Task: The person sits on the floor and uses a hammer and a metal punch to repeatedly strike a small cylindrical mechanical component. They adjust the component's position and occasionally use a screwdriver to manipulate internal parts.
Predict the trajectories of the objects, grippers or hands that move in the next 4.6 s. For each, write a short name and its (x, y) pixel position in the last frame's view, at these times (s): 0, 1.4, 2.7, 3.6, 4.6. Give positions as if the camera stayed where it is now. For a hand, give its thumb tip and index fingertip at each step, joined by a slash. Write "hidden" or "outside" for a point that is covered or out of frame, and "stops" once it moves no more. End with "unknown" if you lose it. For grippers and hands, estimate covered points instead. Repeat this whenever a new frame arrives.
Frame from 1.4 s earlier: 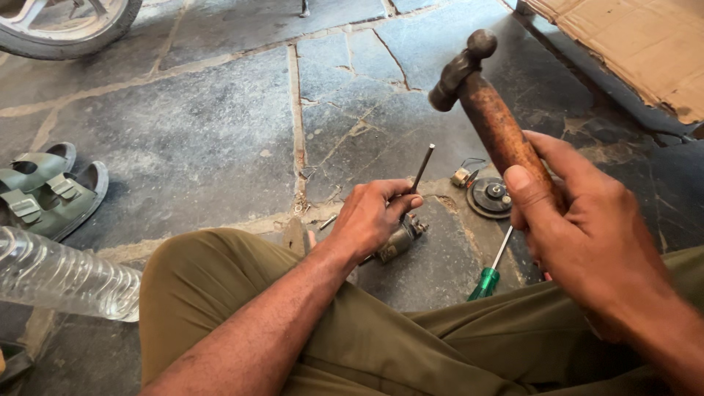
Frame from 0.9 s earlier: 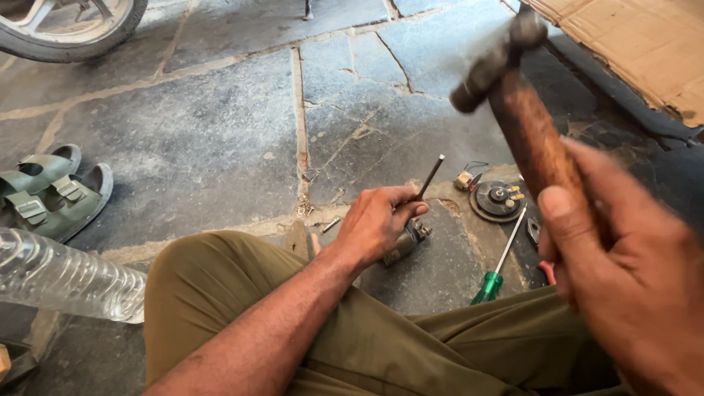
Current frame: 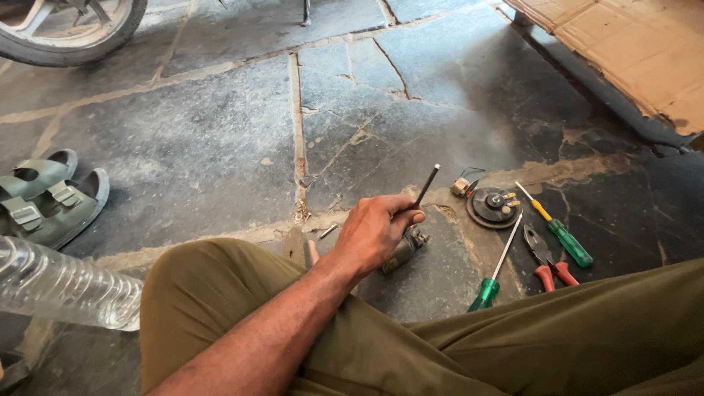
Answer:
ball-peen hammer with wooden handle: hidden hidden hidden (462, 188) (449, 180)
thin metal punch rod: (425, 190) (417, 188) (413, 193) (402, 196) (460, 209)
cylindrical metal solenoid: (400, 252) (400, 252) (400, 252) (390, 244) (416, 256)
left hand: (419, 212)/(415, 212) (416, 211)/(410, 213) (407, 215)/(406, 214) (411, 255)/(394, 216) (409, 279)/(428, 235)
right hand: (524, 231)/(530, 204) (505, 222)/(506, 195) (496, 271)/(493, 238) (475, 210)/(484, 200) (462, 185)/(451, 212)

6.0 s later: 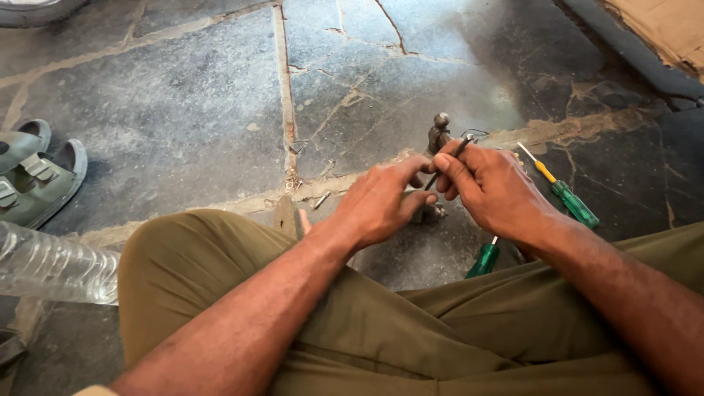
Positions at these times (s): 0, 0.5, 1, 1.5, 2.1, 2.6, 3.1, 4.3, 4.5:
ball-peen hammer with wooden handle: (440, 139) (440, 139) (471, 157) (599, 56) (564, 93) (561, 100) (610, 35) (425, 175) (425, 175)
thin metal punch rod: (445, 165) (443, 156) (442, 163) (432, 160) (437, 163) (434, 166) (433, 165) (437, 173) (430, 181)
cylindrical metal solenoid: (420, 212) (421, 217) (414, 219) (414, 219) (414, 219) (414, 219) (414, 219) (404, 209) (406, 210)
left hand: (428, 197)/(430, 170) (435, 190)/(429, 183) (435, 193)/(429, 185) (425, 191)/(423, 182) (426, 191)/(423, 183) (425, 195)/(421, 189) (422, 191)/(420, 184) (401, 229)/(410, 188) (396, 234)/(415, 196)
right hand: (440, 159)/(439, 174) (452, 185)/(448, 157) (468, 180)/(485, 163) (571, 100)/(619, 32) (553, 169)/(587, 78) (552, 181)/(593, 100) (514, 187)/(538, 109) (446, 198)/(453, 145) (431, 168)/(421, 156)

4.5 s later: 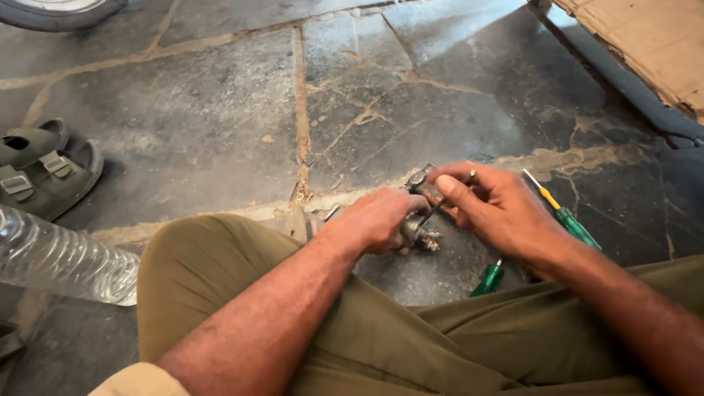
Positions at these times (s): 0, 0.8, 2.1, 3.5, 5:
thin metal punch rod: (440, 202) (458, 206) (558, 205) stops
cylindrical metal solenoid: (414, 229) (415, 225) (413, 241) (429, 229) (416, 235)
green screwdriver with yellow sleeve: (561, 213) (561, 213) (577, 188) (463, 186) (438, 184)
left hand: (403, 251)/(423, 215) (418, 249)/(425, 211) (404, 267)/(415, 220) (440, 214)/(440, 198) (435, 203)/(429, 205)
right hand: (442, 190)/(432, 178) (466, 200)/(458, 209) (585, 193)/(611, 182) (449, 197)/(464, 180) (542, 209)/(542, 205)

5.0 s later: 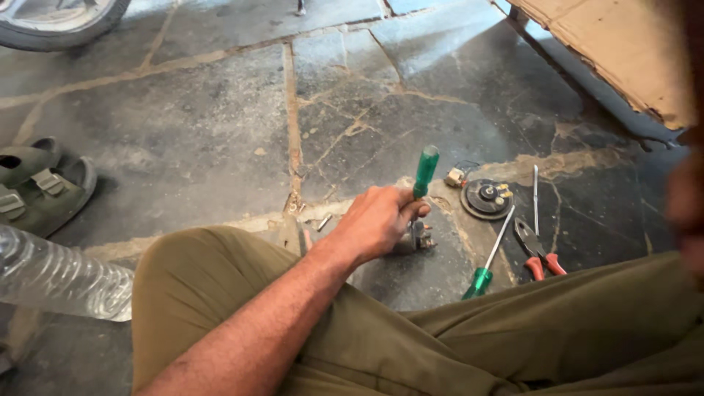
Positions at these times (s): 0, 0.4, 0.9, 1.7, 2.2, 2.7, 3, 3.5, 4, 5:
ball-peen hammer with wooden handle: hidden (537, 121) (507, 149) (512, 180) (515, 208) stops
thin metal punch rod: (536, 199) (536, 199) (536, 199) (536, 199) (536, 199) (536, 199) (536, 199) (531, 196) (514, 134) (438, 207)
cylindrical metal solenoid: (409, 238) (409, 238) (409, 238) (409, 238) (406, 205) (378, 150) (374, 148) (370, 150) (378, 163) (404, 200)
green screwdriver with yellow sleeve: (421, 187) (417, 188) (411, 188) (421, 198) (418, 172) stops
left hand: (424, 207)/(418, 209) (423, 209)/(416, 211) (415, 205)/(414, 205) (415, 218)/(393, 197) (418, 230)/(400, 214) (398, 154)/(390, 139) (391, 146)/(387, 131) (347, 111)/(388, 124) (409, 155)/(385, 144) (406, 226)/(393, 191)
right hand: (523, 210)/(524, 206) (514, 213)/(515, 191) (544, 187)/(549, 155) (511, 200)/(536, 187) (542, 202)/(574, 217) (525, 205)/(558, 222) (524, 210)/(547, 218) (532, 216)/(545, 214) (532, 144)/(532, 140) (449, 218)/(450, 215)

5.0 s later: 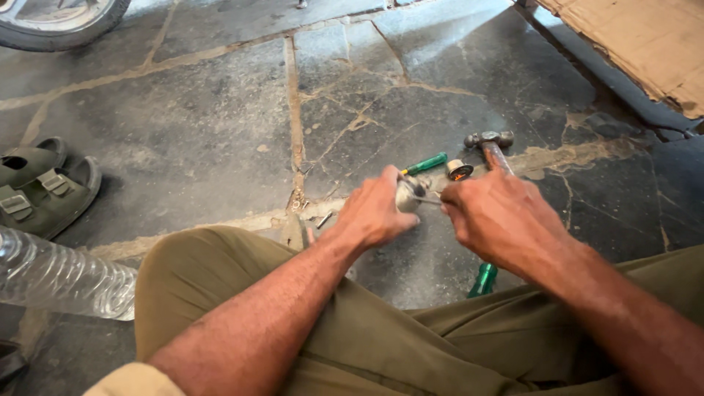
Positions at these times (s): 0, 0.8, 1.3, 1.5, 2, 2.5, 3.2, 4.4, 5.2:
thin metal punch rod: (433, 201) (433, 209) (435, 204) (430, 195) (417, 192) (423, 202) (436, 224) (448, 199) (451, 189)
cylindrical metal solenoid: (406, 195) (409, 205) (409, 197) (402, 184) (402, 180) (406, 192) (416, 228) (419, 214) (428, 218)
left hand: (409, 221)/(395, 186) (404, 223)/(395, 194) (407, 220)/(397, 186) (413, 206)/(390, 167) (418, 199)/(396, 170) (413, 218)/(393, 189) (419, 251)/(415, 217) (436, 234)/(434, 209) (445, 209)/(441, 201)
right hand: (452, 212)/(453, 209) (445, 215)/(444, 206) (447, 212)/(453, 204) (435, 208)/(440, 201) (426, 204)/(423, 223) (436, 216)/(449, 210) (446, 222)/(451, 221) (454, 205)/(458, 195) (452, 194)/(473, 202)

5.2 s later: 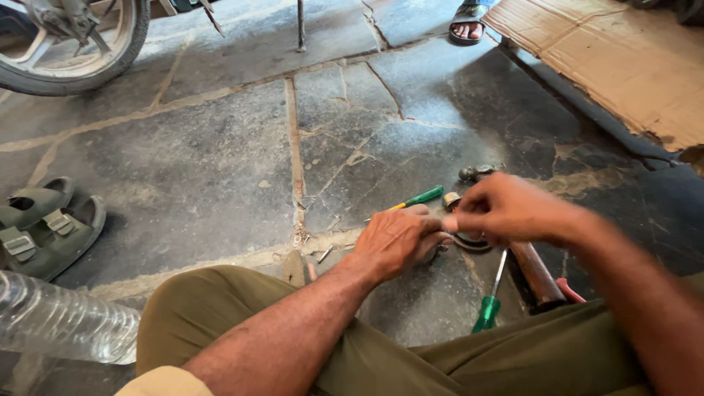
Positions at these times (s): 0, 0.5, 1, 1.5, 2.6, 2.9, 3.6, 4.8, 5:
ball-peen hammer with wooden handle: (524, 253) (508, 212) (565, 137) (540, 225) (553, 197) (550, 201) (551, 200) (501, 266) (541, 208)
thin metal punch rod: (451, 218) (459, 202) (450, 212) (428, 221) (407, 224) (412, 226) (422, 238) (423, 247) (423, 245)
cylindrical metal solenoid: (431, 251) (431, 264) (424, 273) (401, 295) stops
left hand: (447, 239)/(442, 231) (444, 241)/(431, 240) (432, 255)/(422, 249) (428, 249)/(424, 240) (410, 256)/(405, 252) (416, 258)/(411, 252) (423, 261)/(419, 257) (421, 265)/(418, 265) (421, 266)/(418, 264)
right hand: (452, 224)/(474, 230) (506, 239)/(521, 212) (551, 161)/(553, 165) (552, 281)/(557, 246) (582, 281)/(597, 226) (579, 286)/(594, 231) (583, 281)/(596, 218) (538, 316)/(542, 253) (580, 279)/(587, 216)

